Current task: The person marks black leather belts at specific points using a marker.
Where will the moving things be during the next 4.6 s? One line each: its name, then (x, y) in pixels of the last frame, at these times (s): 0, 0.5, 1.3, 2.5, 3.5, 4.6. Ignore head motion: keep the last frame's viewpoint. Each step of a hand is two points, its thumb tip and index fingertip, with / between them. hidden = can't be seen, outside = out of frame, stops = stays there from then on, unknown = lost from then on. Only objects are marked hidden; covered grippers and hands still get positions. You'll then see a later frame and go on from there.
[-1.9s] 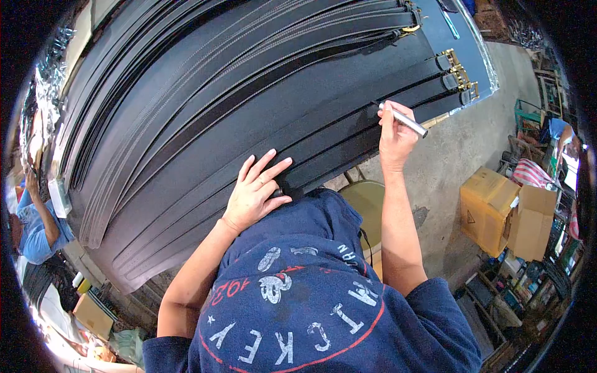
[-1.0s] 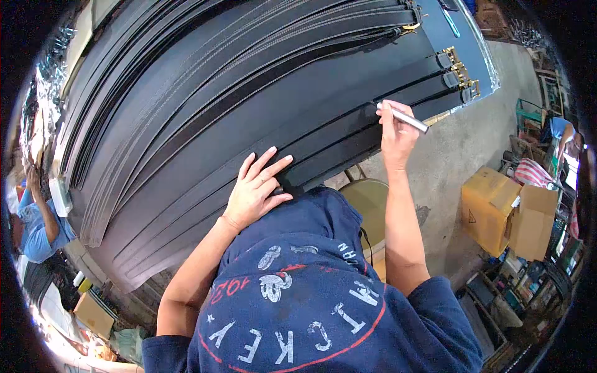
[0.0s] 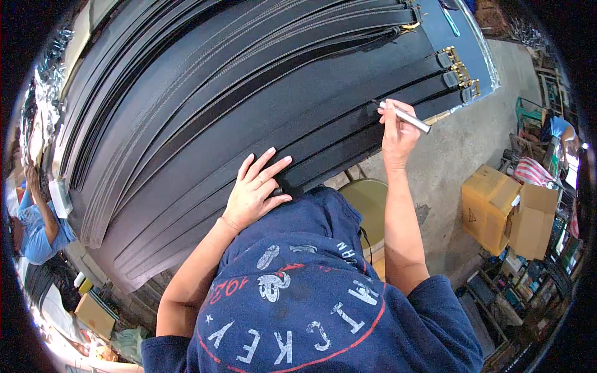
silver marker pen: (406, 117) (393, 122) (393, 122) (390, 138) (382, 147) (362, 137)
right hand: (386, 105)/(387, 102) (374, 107)/(377, 103) (373, 109)/(376, 105) (368, 131)/(371, 129) (360, 136)/(365, 131) (338, 129)/(342, 122)

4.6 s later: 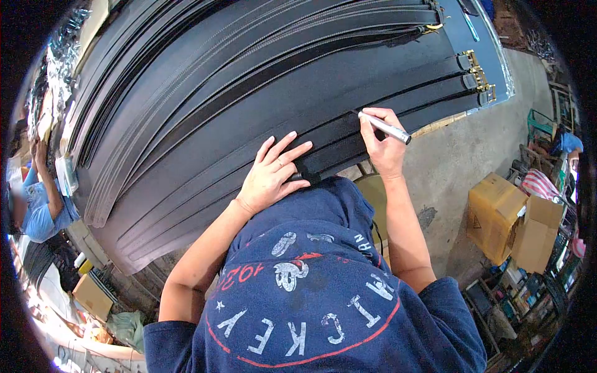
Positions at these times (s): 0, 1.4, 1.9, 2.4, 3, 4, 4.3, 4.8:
silver marker pen: (384, 128) (382, 127) (400, 123) (396, 122) (410, 120) (408, 114) (407, 118) (405, 127)
small black marker cap: (296, 176) (303, 164) (329, 117) (341, 100) stops
left hand: (305, 187)/(287, 178) (314, 174)/(303, 162) (341, 119)/(339, 113) (356, 112)/(350, 91) stops
right hand: (361, 118)/(365, 112) (359, 117)/(364, 112) (378, 113)/(382, 108) (374, 112)/(378, 107) (387, 107)/(391, 103) (387, 100)/(391, 103) (384, 104)/(389, 101) (384, 113)/(391, 109)

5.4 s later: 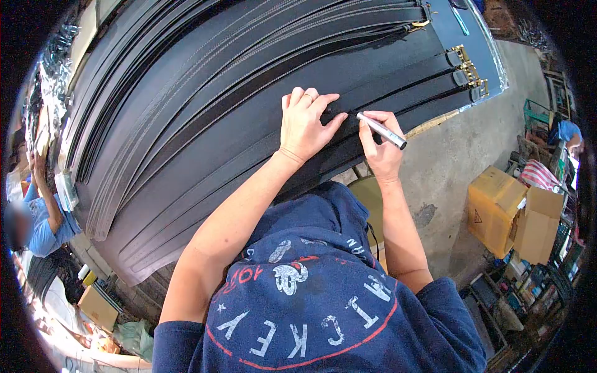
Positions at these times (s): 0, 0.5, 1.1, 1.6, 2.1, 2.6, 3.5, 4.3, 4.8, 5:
silver marker pen: (382, 131) (381, 125) (384, 128) (401, 121) stops
small black marker cap: (327, 112) (327, 112) (328, 112) (327, 112) (328, 112) (327, 112) (347, 111) stops
left hand: (342, 118)/(336, 99) (343, 116)/(337, 97) (343, 116)/(337, 97) (343, 116)/(337, 97) (344, 116)/(337, 97) (344, 117)/(336, 97) (355, 111)/(353, 89) stops
right hand: (361, 122)/(365, 116) (359, 116)/(366, 116) (362, 116)/(368, 114) (378, 110)/(383, 109) stops

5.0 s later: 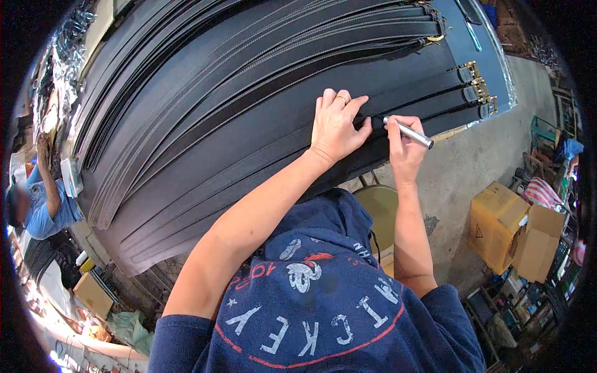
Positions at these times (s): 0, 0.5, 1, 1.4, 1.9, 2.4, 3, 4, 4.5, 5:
silver marker pen: (409, 132) (405, 130) (416, 133) (415, 134) (414, 129) (415, 127) (413, 128) (459, 137) (455, 134) (453, 130)
small black marker cap: (359, 120) (358, 120) (358, 120) (358, 120) (358, 121) (358, 121) (358, 121) (366, 124) (395, 134) (393, 134)
right hand: (389, 120)/(392, 120) (384, 117)/(389, 121) (398, 119)/(400, 120) (397, 119)/(401, 119) (396, 115)/(400, 116) (396, 112)/(400, 115) (394, 116)/(397, 116) (447, 120)/(446, 124) (443, 116)/(443, 121) (437, 115)/(440, 120)

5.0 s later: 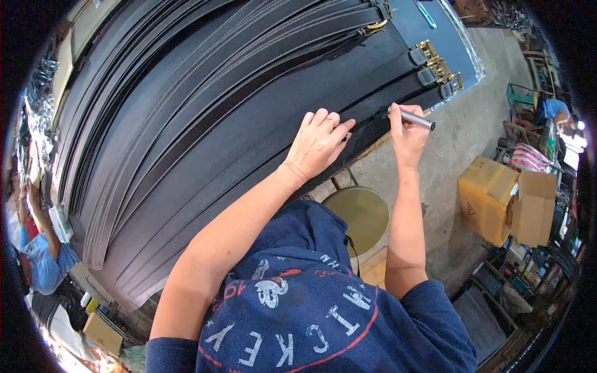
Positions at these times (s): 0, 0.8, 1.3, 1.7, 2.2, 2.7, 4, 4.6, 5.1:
silver marker pen: (412, 118) (408, 124) (403, 126) (405, 121) (401, 122) (401, 123) (427, 120) (434, 112) (427, 108)
right hand: (392, 106)/(396, 111) (389, 112)/(390, 116) (382, 114)/(386, 115) (385, 109)/(388, 117) (380, 110)/(383, 118) (379, 112)/(382, 116) (413, 104)/(412, 107) (420, 95)/(419, 100) (410, 93)/(413, 97)

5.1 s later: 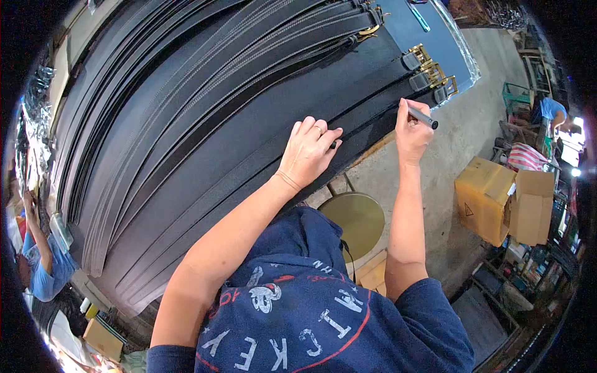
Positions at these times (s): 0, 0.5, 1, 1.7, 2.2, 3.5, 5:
silver marker pen: (420, 115) (422, 113) (424, 120) (389, 116) (385, 114) (381, 115) (380, 116)
small black marker cap: (333, 145) (333, 144) (333, 143) (324, 117) stops
left hand: (337, 144)/(340, 132) (337, 144)/(339, 133) (340, 143)/(339, 133) (333, 119)/(332, 98) (333, 119)/(332, 99) (333, 120)/(339, 100) (333, 120)/(338, 101)
right hand: (402, 100)/(406, 104) (405, 99)/(407, 102) (410, 104)/(408, 104) (367, 103)/(370, 107) (362, 105)/(367, 105) (357, 105)/(362, 107) (356, 106)/(360, 110)

